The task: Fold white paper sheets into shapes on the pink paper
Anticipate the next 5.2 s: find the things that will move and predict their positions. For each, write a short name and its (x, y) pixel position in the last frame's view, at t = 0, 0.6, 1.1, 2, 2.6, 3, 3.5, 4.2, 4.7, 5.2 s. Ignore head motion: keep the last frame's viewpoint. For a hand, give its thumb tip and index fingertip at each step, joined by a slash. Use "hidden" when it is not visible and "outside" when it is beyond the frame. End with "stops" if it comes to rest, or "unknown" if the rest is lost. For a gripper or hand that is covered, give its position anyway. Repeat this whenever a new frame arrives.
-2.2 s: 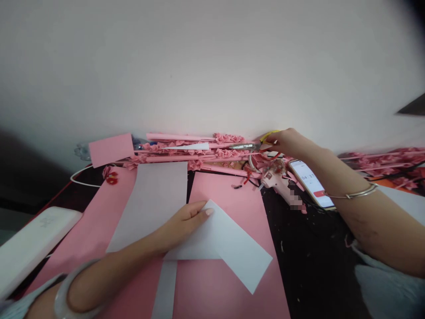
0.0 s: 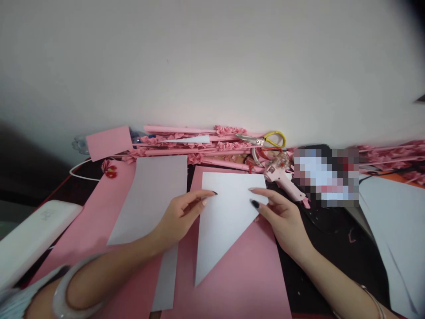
white paper with diagonal edge: (224, 213) (218, 224) (214, 228) (216, 266) (208, 245) (210, 258) (239, 226) (226, 205) (226, 215) (223, 217)
left hand: (208, 203)/(212, 194) (211, 209)/(209, 198) (211, 206)/(203, 207) (225, 236)/(227, 243) (214, 217)/(213, 224) (221, 229)/(224, 234) (207, 204)/(206, 213) (215, 210)/(213, 189) (215, 212)/(220, 193) (211, 199)/(205, 174)
right hand: (257, 203)/(254, 189) (252, 213)/(249, 199) (248, 219)/(246, 216) (234, 237)/(231, 248) (265, 206)/(260, 212) (237, 231)/(236, 243) (269, 207)/(266, 213) (269, 197)/(271, 215) (265, 201)/(267, 212) (256, 209)/(254, 216)

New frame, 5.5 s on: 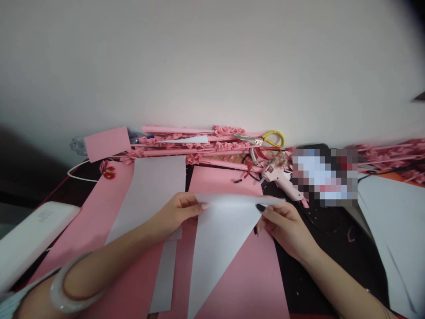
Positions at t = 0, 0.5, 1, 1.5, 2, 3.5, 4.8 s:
white paper with diagonal edge: (221, 230) (219, 233) (236, 203) (221, 242) (220, 267) (203, 219) (226, 222)
left hand: (208, 208)/(216, 205) (212, 212)/(215, 204) (203, 213)/(209, 193) (214, 214)/(219, 213) (221, 233)/(225, 241) (199, 195)/(201, 204) (210, 203)/(208, 182)
right hand: (263, 208)/(257, 210) (248, 220)/(240, 213) (275, 219)/(266, 212) (247, 220)/(240, 217) (232, 235)/(229, 244) (264, 210)/(264, 219) (260, 202)/(261, 181)

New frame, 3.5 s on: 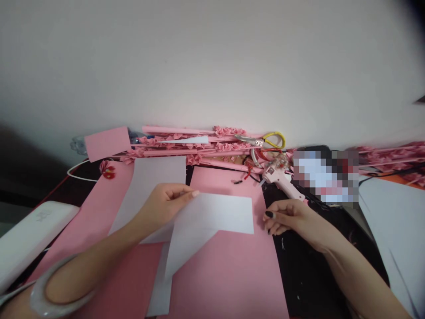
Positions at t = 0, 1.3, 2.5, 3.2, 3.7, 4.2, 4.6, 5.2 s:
white paper with diagonal edge: (203, 220) (225, 223) (218, 229) (211, 267) (204, 244) (207, 266) (229, 236) (225, 201)
left hand: (199, 196)/(201, 205) (210, 204)/(208, 182) (209, 206)/(208, 202) (219, 236)/(222, 244) (208, 215)/(210, 222) (220, 231)/(222, 239) (207, 209)/(208, 215) (208, 202)/(196, 209)
right hand: (264, 212)/(264, 220) (260, 203)/(261, 182) (249, 218)/(246, 225) (227, 237)/(223, 250) (256, 215)/(258, 226) (233, 234)/(231, 246) (257, 214)/(258, 223) (268, 196)/(266, 213)

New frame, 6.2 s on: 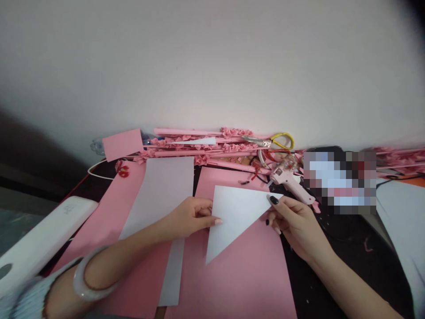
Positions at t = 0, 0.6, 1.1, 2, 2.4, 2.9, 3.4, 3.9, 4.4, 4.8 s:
white paper with diagonal edge: (234, 211) (233, 219) (232, 222) (226, 239) (222, 248) (216, 235) (220, 241) (239, 230) (240, 216) (234, 219)
left hand: (223, 221)/(202, 221) (216, 201)/(219, 213) (219, 207)/(224, 201) (220, 217)/(224, 213) (223, 222)/(232, 222) (217, 210)/(222, 215) (223, 215)/(228, 217) (215, 208)/(217, 212) (223, 234)/(223, 182) (218, 212)/(224, 189)
right hand: (272, 199)/(272, 213) (267, 205)/(266, 204) (263, 208)/(256, 203) (250, 226)/(246, 226) (246, 226)/(238, 226) (261, 215)/(256, 220) (249, 222)/(249, 229) (269, 211)/(266, 213) (270, 203)/(268, 206) (264, 211)/(255, 199)

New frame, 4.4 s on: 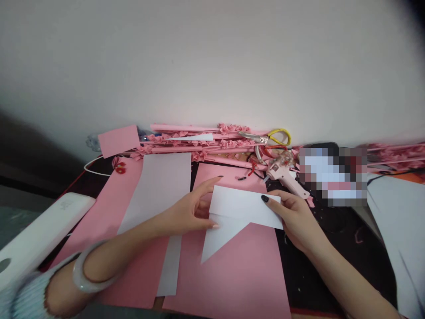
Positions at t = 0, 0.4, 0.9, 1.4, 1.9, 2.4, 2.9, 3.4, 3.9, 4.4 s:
white paper with diagonal edge: (236, 211) (230, 214) (223, 211) (224, 205) (221, 215) (219, 228) (221, 247) (213, 254) (213, 237) (236, 219)
left hand: (219, 227)/(220, 177) (214, 206)/(221, 185) (210, 193)/(200, 203) (209, 191)/(207, 177) (214, 201)/(213, 188) (218, 209)/(215, 200) (222, 218)/(224, 222) (222, 223)/(226, 229) (218, 209)/(219, 213) (211, 197)/(212, 204)
right hand: (265, 198)/(263, 200) (259, 205)/(251, 194) (265, 200)/(259, 201) (273, 194)/(273, 188) (257, 207)/(253, 195) (251, 220)/(242, 212) (245, 218)/(244, 229) (240, 227)/(236, 238) (250, 217)/(244, 213) (266, 204)/(264, 209)

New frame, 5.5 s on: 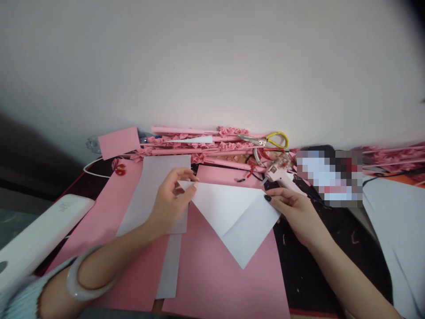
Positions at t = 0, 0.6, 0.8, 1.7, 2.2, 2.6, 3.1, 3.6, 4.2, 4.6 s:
white paper with diagonal edge: (238, 214) (224, 246) (224, 245) (219, 245) (218, 245) (217, 245) (223, 238) (223, 238) (225, 238) (226, 220)
left hand: (196, 184)/(195, 173) (221, 219)/(227, 207) (220, 218)/(226, 205) (217, 211)/(225, 197) (215, 211)/(224, 197) (213, 211)/(224, 197) (219, 209)/(223, 196) stops
right hand: (267, 197)/(266, 194) (244, 200)/(238, 192) (247, 200)/(249, 204) (247, 202)/(249, 207) (247, 205)/(248, 210) (250, 207)/(252, 214) (247, 200)/(250, 208) (248, 205)/(250, 211) (249, 208)/(259, 224) (249, 199)/(254, 211)

